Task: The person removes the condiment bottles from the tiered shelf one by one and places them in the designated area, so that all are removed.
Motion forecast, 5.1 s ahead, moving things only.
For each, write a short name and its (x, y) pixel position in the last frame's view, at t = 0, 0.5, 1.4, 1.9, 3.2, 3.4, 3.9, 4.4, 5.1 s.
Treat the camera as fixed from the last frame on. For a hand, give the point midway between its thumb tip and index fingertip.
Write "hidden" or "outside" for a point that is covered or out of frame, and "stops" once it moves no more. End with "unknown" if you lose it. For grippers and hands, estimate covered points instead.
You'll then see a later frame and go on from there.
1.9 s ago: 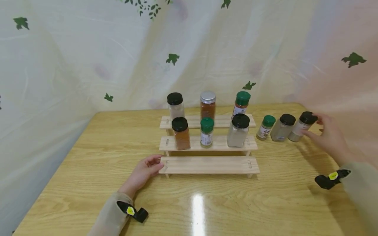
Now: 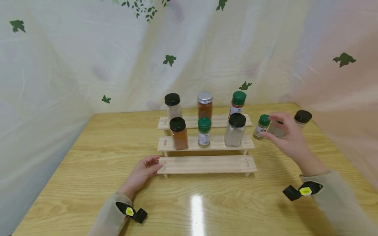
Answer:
square black-lidded jar of pale powder: (234, 130) (234, 130) (234, 130) (234, 130) (234, 131) (234, 131) (239, 131) (250, 131) (261, 132)
right hand: (265, 126) (250, 127) (238, 128) (237, 127) (237, 127) (238, 128) (242, 127) (253, 127) (264, 129)

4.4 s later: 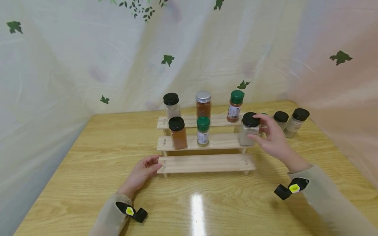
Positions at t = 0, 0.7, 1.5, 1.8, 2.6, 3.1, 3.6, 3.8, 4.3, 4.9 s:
square black-lidded jar of pale powder: (249, 130) (259, 131) (266, 138) (267, 140) (267, 142) (267, 142) (268, 140) stops
right hand: (251, 126) (262, 127) (268, 135) (270, 136) (270, 139) (271, 138) (272, 136) (272, 135) (272, 135) (274, 132)

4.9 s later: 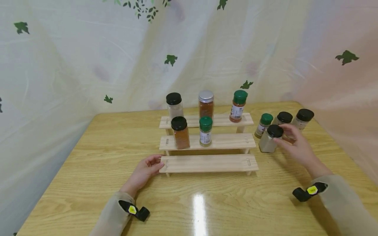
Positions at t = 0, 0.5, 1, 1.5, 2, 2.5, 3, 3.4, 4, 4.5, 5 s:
right hand: (277, 133) (282, 130) (278, 132) (271, 136) (254, 137) (236, 134) (224, 132) (217, 131) (208, 131) stops

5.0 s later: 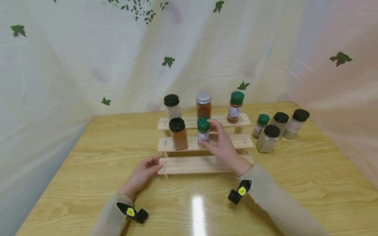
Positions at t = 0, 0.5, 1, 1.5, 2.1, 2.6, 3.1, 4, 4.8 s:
small green-capped spice bottle with white label: (203, 132) (203, 132) (204, 133) (205, 133) (207, 137) (215, 143) (223, 148) (241, 151) (260, 152)
right hand: (204, 132) (204, 130) (205, 130) (206, 130) (209, 134) (216, 140) (225, 143) (245, 147) (264, 148)

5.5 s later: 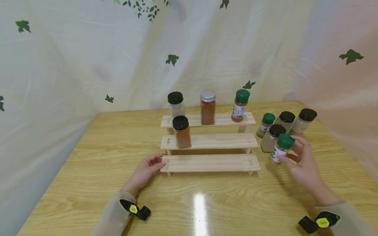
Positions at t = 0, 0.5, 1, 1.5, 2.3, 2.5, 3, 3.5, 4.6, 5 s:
small green-capped spice bottle with white label: (282, 149) (293, 144) (295, 139) (293, 137) stops
right hand: (286, 146) (297, 142) (298, 137) (296, 134) (296, 133) (296, 133) (294, 133) (295, 131) (305, 130) (292, 131)

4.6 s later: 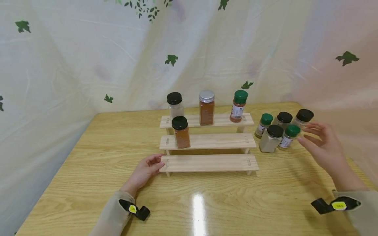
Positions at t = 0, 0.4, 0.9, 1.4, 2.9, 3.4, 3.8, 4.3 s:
right hand: (302, 131) (289, 131) (261, 134) (238, 138) (183, 133) (181, 132) stops

